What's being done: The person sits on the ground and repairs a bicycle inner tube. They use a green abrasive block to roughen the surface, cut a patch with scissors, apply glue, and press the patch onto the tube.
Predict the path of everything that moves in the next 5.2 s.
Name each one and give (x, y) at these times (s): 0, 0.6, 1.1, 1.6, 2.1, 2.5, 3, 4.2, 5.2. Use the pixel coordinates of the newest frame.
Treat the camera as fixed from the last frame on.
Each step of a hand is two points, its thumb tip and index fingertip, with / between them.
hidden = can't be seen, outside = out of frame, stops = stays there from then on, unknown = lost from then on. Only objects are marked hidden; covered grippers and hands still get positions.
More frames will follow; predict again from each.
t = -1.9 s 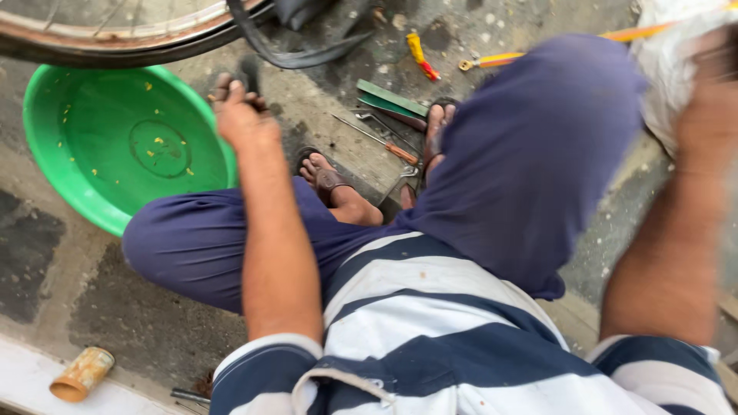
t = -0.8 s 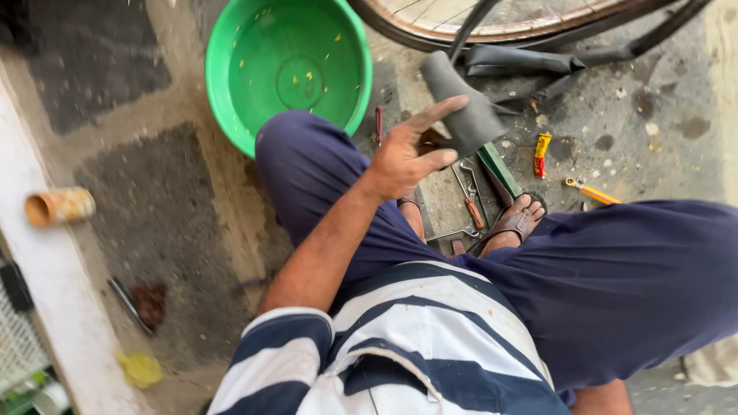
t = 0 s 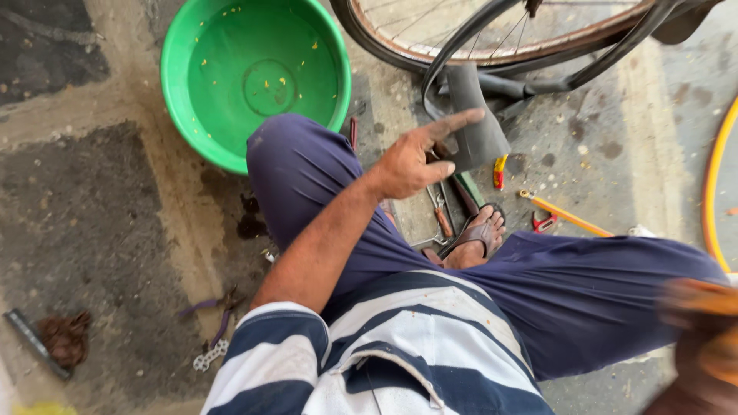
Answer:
black rubber patch piece: (475, 119) (466, 182) (485, 185) (445, 111) (450, 107) (454, 108) (448, 124) (423, 163) (462, 166)
orange-handled scissors: (706, 317) (526, 178) (542, 161) (518, 220) (462, 200) (464, 194) (460, 210) (470, 241) (473, 208)
left hand: (447, 174)/(480, 114) (457, 171)/(463, 107) (463, 180)/(478, 154) (442, 135)/(446, 101) (456, 148)/(459, 103) (455, 149)/(459, 104) (444, 162)/(454, 118) (402, 200)/(434, 168) (471, 167)/(475, 154)
right hand: (663, 314)/(664, 285) (494, 197)/(521, 162) (514, 183)/(545, 151) (509, 243)/(488, 219) (450, 229)/(446, 208) (448, 224)/(449, 208) (450, 239)/(448, 230) (467, 275)/(463, 255) (461, 241)/(481, 208)

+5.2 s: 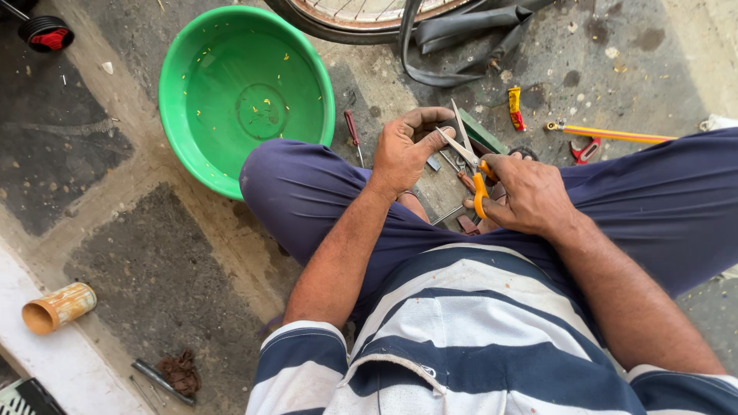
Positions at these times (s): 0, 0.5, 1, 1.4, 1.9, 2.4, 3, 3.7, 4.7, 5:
black rubber patch piece: (444, 130) (441, 141) (401, 169) (407, 157) (413, 163) (411, 168) (405, 161) (410, 164) stops
orange-handled scissors: (476, 166) (468, 172) (449, 188) (457, 186) (452, 187) stops
left hand: (452, 128)/(454, 112) (445, 140)/(446, 124) (413, 167)/(410, 155) (412, 153)/(413, 141) (421, 162)/(422, 147) (415, 166)/(414, 150) (408, 154)/(408, 142) (413, 159)/(414, 147) (412, 162)/(412, 150) (415, 165)/(417, 153)
right hand: (473, 205)/(486, 164) (469, 207)/(478, 176) (466, 213)/(466, 191) (465, 214)/(472, 184) (470, 215)/(467, 191) (466, 213)/(469, 193) (464, 218)/(472, 192) (459, 216)/(464, 193) (459, 219)/(469, 197) (458, 219)/(464, 192)

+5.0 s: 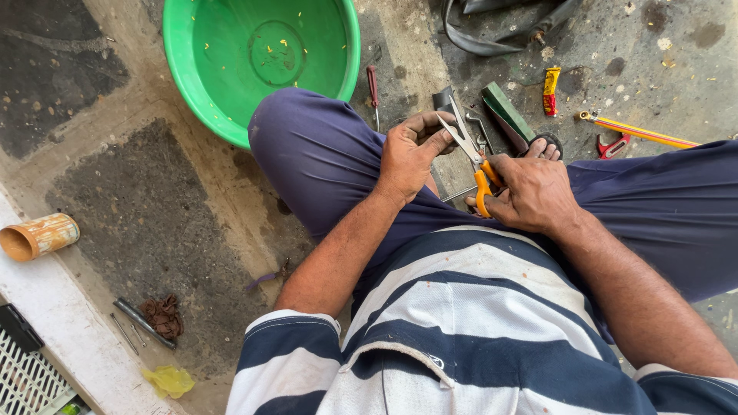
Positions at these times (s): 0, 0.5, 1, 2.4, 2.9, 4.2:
right hand: (486, 198)/(495, 169) (490, 194)/(500, 175) (482, 198)/(495, 168) (495, 198)/(498, 173) (502, 194)/(498, 165) (502, 195)/(499, 169)

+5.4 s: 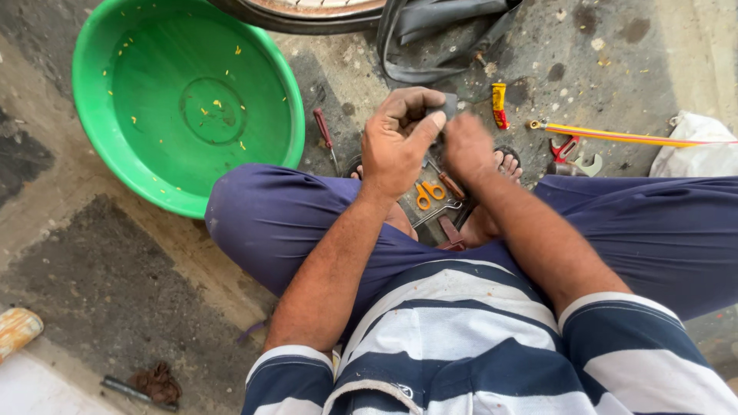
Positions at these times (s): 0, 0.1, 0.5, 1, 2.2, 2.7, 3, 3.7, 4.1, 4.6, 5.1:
black rubber patch piece: (443, 106) (443, 100) (414, 91) hidden hidden hidden hidden hidden hidden hidden (451, 158)
green abrasive block: (456, 128) (456, 125) (437, 99) (376, 99) (373, 106) (377, 109) (380, 115) (418, 172) (442, 192) (441, 191) (478, 193)
yellow and red glue tube: (499, 104) (499, 104) (499, 104) hidden (495, 114) (450, 160) (455, 152) (464, 156) (472, 160) stops
left hand: (446, 107)/(448, 89) (443, 105)/(446, 90) (428, 94)/(402, 72) (389, 82)/(384, 68) (390, 82)/(384, 69) (392, 94)/(388, 79) (394, 95)/(391, 79) (371, 136)/(433, 120) (376, 150)/(460, 136) (376, 153)/(452, 134) (450, 162)/(449, 141)
right hand: (444, 144)/(450, 130) (457, 146)/(473, 117) (435, 125)/(450, 111) (486, 82)/(499, 78) (504, 122)/(490, 106) (460, 156)/(451, 142) (461, 147)/(456, 131) (420, 210)/(427, 176) (440, 218)/(446, 179) (437, 214)/(454, 180) (476, 190)/(490, 132)

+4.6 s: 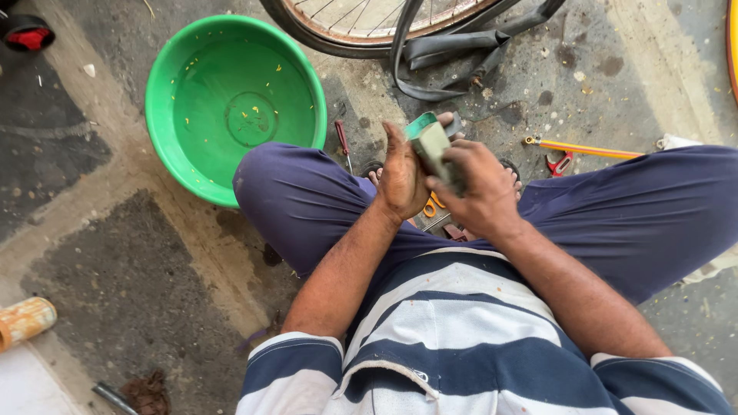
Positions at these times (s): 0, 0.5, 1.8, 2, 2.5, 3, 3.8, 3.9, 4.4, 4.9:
black rubber patch piece: hidden (446, 144) (430, 154) (447, 153) (438, 166) (441, 162) (445, 157) (447, 157) (463, 171) (467, 156)
green abrasive block: (436, 153) (470, 161) (450, 163) (474, 172) (468, 187) (448, 167) (470, 167) (486, 164) (510, 94) (515, 129)
left hand: (383, 124)/(446, 116) (445, 147)/(444, 131) (433, 149)/(436, 147) (444, 156)/(448, 148) (450, 167)/(463, 154) (443, 155)/(452, 145) (449, 160)/(457, 152) (453, 159)/(461, 151) (459, 176)/(469, 164) (460, 169)/(471, 152)
right hand: (433, 183)/(448, 150) (466, 164)/(477, 117) (441, 190)/(452, 133) (462, 182)/(475, 126) (493, 155)/(487, 135) (457, 141)/(459, 129) (453, 161)/(473, 122) (472, 151)/(490, 109) (495, 103)/(524, 62) (498, 121)/(533, 78)

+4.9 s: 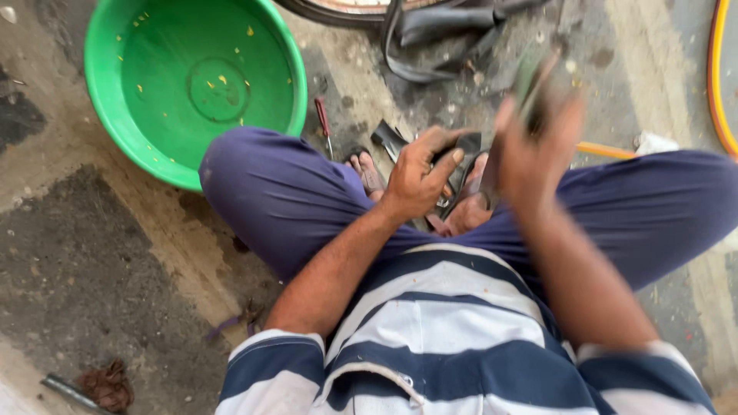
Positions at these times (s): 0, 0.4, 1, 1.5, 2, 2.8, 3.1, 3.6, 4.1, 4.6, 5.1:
black rubber patch piece: (466, 143) (466, 142) (466, 153) (470, 139) (463, 153) (460, 156) (473, 145) (455, 142) (451, 159) (461, 167) (468, 155)
green abrasive block: (519, 115) (508, 133) (515, 75) (537, 83) (484, 178) (481, 176) (524, 127) (504, 142) (476, 170) (504, 121) (540, 80)
left hand: (457, 156)/(469, 138) (460, 154)/(473, 134) (463, 159)/(476, 137) (462, 152)/(476, 132) (464, 157)/(475, 145) (465, 158)/(477, 143) (466, 159)/(480, 138) (456, 147)/(464, 139) (459, 161)/(467, 150) (463, 170)/(473, 158) (463, 163)/(478, 150)
right hand: (500, 105)/(543, 59) (494, 115)/(532, 69) (499, 89)/(539, 45) (512, 90)/(553, 49) (485, 147)/(526, 108) (484, 142)/(522, 106) (514, 108)/(551, 77) (497, 123)/(530, 83) (470, 153)/(500, 113) (492, 116)/(534, 79) (515, 89)/(559, 58)

